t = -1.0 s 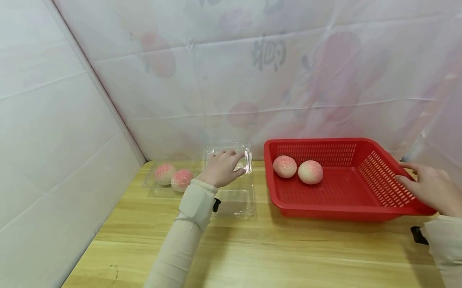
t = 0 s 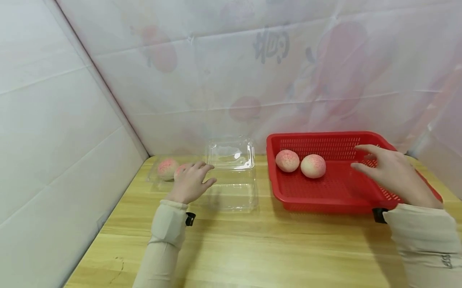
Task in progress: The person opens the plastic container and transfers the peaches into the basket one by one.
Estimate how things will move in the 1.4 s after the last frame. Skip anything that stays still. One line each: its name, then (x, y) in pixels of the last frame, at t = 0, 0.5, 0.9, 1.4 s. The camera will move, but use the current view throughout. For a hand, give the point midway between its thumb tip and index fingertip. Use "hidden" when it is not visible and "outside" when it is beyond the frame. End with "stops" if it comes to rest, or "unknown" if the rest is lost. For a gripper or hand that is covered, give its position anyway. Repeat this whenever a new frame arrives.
left hand: (221, 174) (205, 175) (186, 181) (174, 184)
right hand: (363, 158) (348, 153) (334, 147) (314, 146)

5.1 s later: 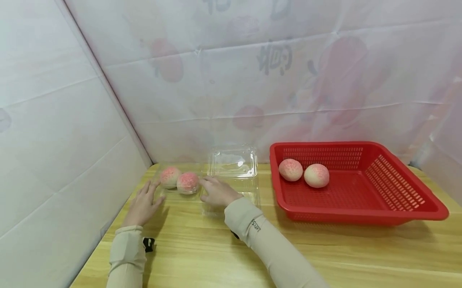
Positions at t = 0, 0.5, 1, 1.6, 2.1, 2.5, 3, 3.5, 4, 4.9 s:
right hand: (204, 188) (198, 190) (199, 188) (201, 191) (201, 191) (200, 191) (199, 189) (195, 189) (197, 189) (196, 195)

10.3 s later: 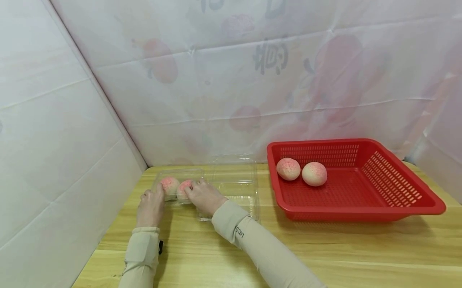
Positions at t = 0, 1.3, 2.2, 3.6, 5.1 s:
clear plastic clamshell container: (178, 189) (177, 189) (177, 185) (179, 176) (180, 172)
left hand: (163, 197) (158, 194) (151, 190) (169, 198) (167, 195)
right hand: (197, 195) (198, 193) (199, 175) (205, 175) (192, 183)

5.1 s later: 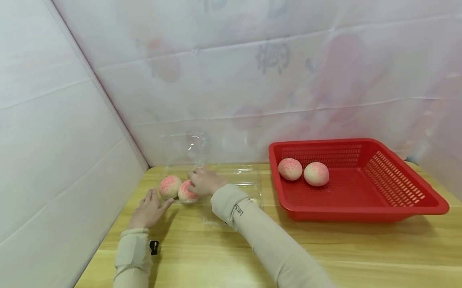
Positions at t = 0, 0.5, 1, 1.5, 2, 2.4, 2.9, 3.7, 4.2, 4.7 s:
pink and cream peach: (188, 192) (188, 192) (188, 192) (187, 193) (188, 192) (187, 185) (193, 182) (197, 178) (202, 175) (208, 174)
right hand: (194, 183) (188, 187) (187, 191) (186, 191) (188, 191) (184, 184) (191, 184) (197, 181) (204, 177) (212, 176)

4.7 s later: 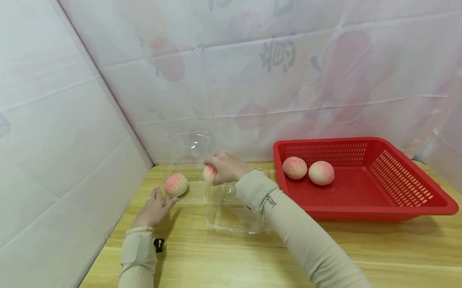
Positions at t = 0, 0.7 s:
pink and cream peach: (212, 172) (222, 170)
right hand: (217, 174) (226, 171)

